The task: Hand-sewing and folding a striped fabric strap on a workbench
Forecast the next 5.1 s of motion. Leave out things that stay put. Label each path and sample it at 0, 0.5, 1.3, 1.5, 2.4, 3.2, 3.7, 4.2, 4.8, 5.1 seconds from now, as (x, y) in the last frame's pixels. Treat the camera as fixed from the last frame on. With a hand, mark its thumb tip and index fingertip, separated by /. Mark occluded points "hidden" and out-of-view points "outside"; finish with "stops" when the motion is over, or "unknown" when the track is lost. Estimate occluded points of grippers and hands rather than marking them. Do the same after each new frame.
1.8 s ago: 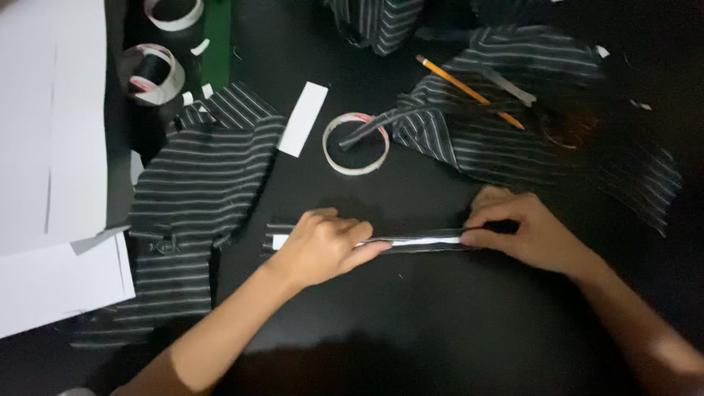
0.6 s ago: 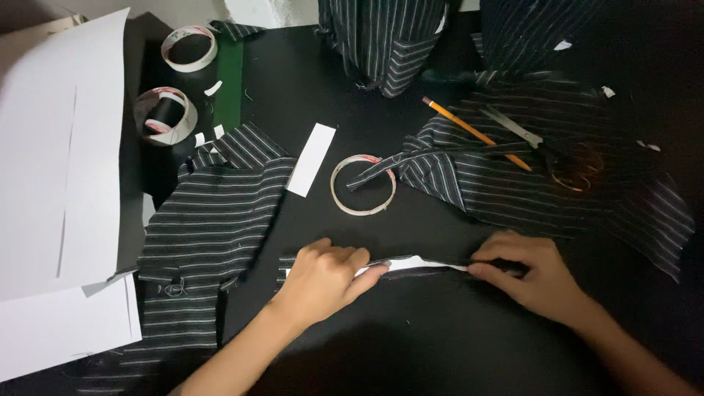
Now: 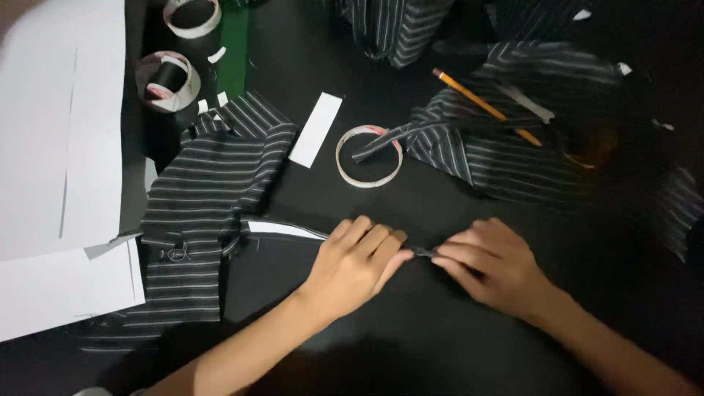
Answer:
striped fabric strap with white lining: (372, 242) (381, 262) (391, 246) (392, 247) (396, 253) (389, 248) (391, 253) (396, 253) (400, 258) (407, 261)
left hand: (412, 255)/(401, 240) (427, 275)/(407, 275) (455, 269)/(457, 248) (439, 254)/(444, 253) (432, 261)/(427, 253) (434, 250)/(432, 257) (435, 264)/(413, 272) (442, 277)/(416, 273) (464, 255)/(473, 262) (420, 198)/(432, 203)
right hand: (437, 256)/(432, 254) (520, 237)/(474, 230) (494, 269)/(463, 254) (478, 259)/(465, 244) (478, 260)/(475, 257) (586, 193)/(586, 201) unknown

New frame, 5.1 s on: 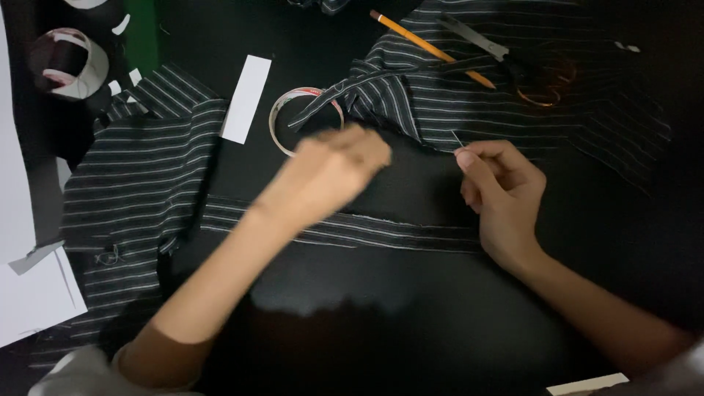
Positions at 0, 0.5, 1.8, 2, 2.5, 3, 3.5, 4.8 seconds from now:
striped fabric strap with white lining: (352, 231) (352, 231) (348, 219) (350, 216) (346, 227) (341, 218) (343, 235) (320, 221)
sewing needle with dark thread: (456, 139) (444, 158) (395, 237) (398, 230) (394, 238) (399, 223) hidden hidden
left hand: (364, 161)/(376, 164) (379, 232)/(390, 189) (357, 214)/(354, 218) (356, 213)/(355, 214) (374, 220)/(368, 208) (366, 216)/(348, 216) (360, 239)/(356, 238) (360, 220)/(351, 230)
right hand: (466, 153)/(462, 155) (452, 168)/(449, 170) (412, 231)/(408, 233) (410, 233)/(408, 229) (410, 235)/(407, 234) (415, 223)/(408, 219) (419, 226)/(410, 229) unknown

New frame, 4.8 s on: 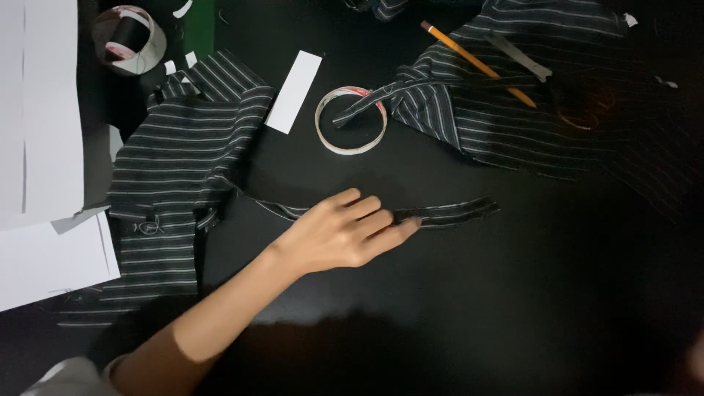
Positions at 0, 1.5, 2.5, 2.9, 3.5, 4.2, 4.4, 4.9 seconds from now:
striped fabric strap with white lining: (361, 220) (370, 213) (371, 225) (369, 217) (366, 216) (358, 231) (369, 234) (376, 230)
sewing needle with dark thread: hidden (432, 231) (425, 210) (423, 224) (423, 228) (424, 241) stops
left hand: (402, 223)/(390, 232) (398, 211)/(388, 213) (403, 228)/(383, 239) (401, 222)/(379, 232) (410, 230)/(387, 238) (392, 219)/(376, 233) (387, 235)/(390, 232) (397, 231)/(400, 232)

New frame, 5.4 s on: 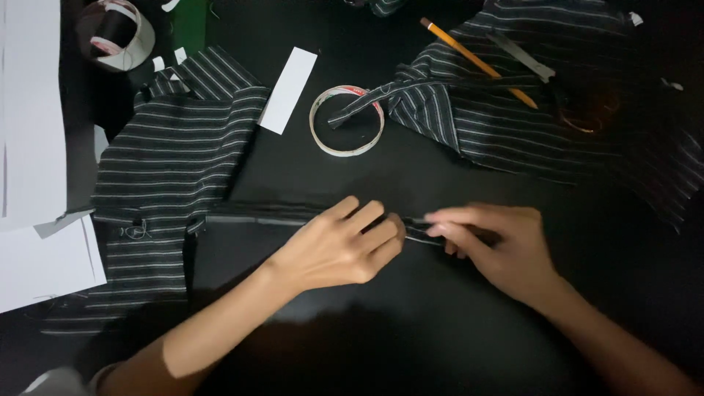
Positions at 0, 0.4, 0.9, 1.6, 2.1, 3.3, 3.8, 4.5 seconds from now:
striped fabric strap with white lining: (357, 222) (355, 227) (353, 228) (353, 222) (365, 233) (311, 154) (342, 172) (359, 201)
sewing needle with dark thread: (420, 227) (416, 234) (409, 238) (414, 232) (402, 238) hidden hidden hidden
left hand: (401, 232)/(386, 236) (394, 237)/(371, 248) (393, 238)/(369, 248) (400, 226)/(378, 240) (402, 222)/(393, 233) (316, 137)/(312, 147) (350, 171)/(339, 180) (349, 202)/(352, 197)
right hand: (438, 226)/(427, 218) (431, 228)/(421, 227) (430, 234)/(419, 238) (423, 230)/(413, 223) (420, 237)/(417, 220) (668, 188)/(684, 152) (674, 122)/(667, 113) (678, 119)/(672, 101)

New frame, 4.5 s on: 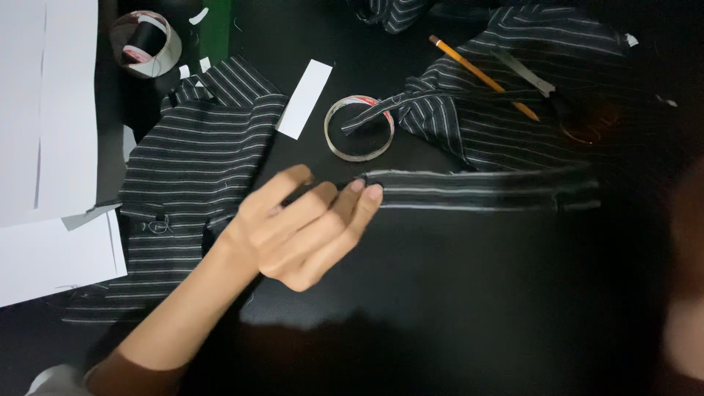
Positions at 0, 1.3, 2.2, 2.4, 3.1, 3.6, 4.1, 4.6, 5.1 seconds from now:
striped fabric strap with white lining: (380, 191) (395, 250) (398, 232) (400, 230) (406, 271) (409, 269) (409, 259) stops
left hand: (370, 192)/(373, 188) (405, 247)/(412, 247) (391, 225)/(390, 230) (394, 222)/(395, 225) (420, 251)/(421, 262) (417, 262)/(420, 273) (412, 256)/(411, 262) (414, 250)/(413, 258) (408, 242)/(392, 261)
right hand: (673, 131)/(667, 114) (445, 252)/(436, 252) (448, 233)/(441, 234) (448, 236)/(444, 237) (441, 278)/(431, 276) (444, 275)/(433, 275) (455, 263)/(464, 275) (454, 260)/(456, 272) (445, 245)/(466, 268)

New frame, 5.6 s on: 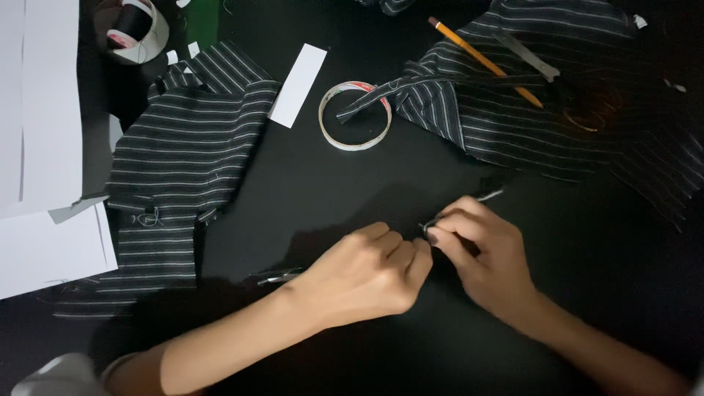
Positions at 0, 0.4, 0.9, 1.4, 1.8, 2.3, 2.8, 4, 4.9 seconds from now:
striped fabric strap with white lining: (396, 244) (400, 220) (398, 227) (401, 235) (399, 248) (375, 238) (377, 234) (395, 238) (395, 240)
left hand: (410, 244)/(412, 251) (394, 211)/(403, 213) (408, 235)/(413, 235) (416, 236)/(413, 236) (398, 245)/(415, 251) (376, 233)/(388, 236) (378, 228)/(383, 235) (400, 228)/(408, 236) (403, 234)/(408, 241)
right hand: (432, 231)/(434, 241) (435, 235)/(435, 228) (433, 223)/(436, 221) (440, 237)/(434, 231) (567, 150)/(557, 155) unknown

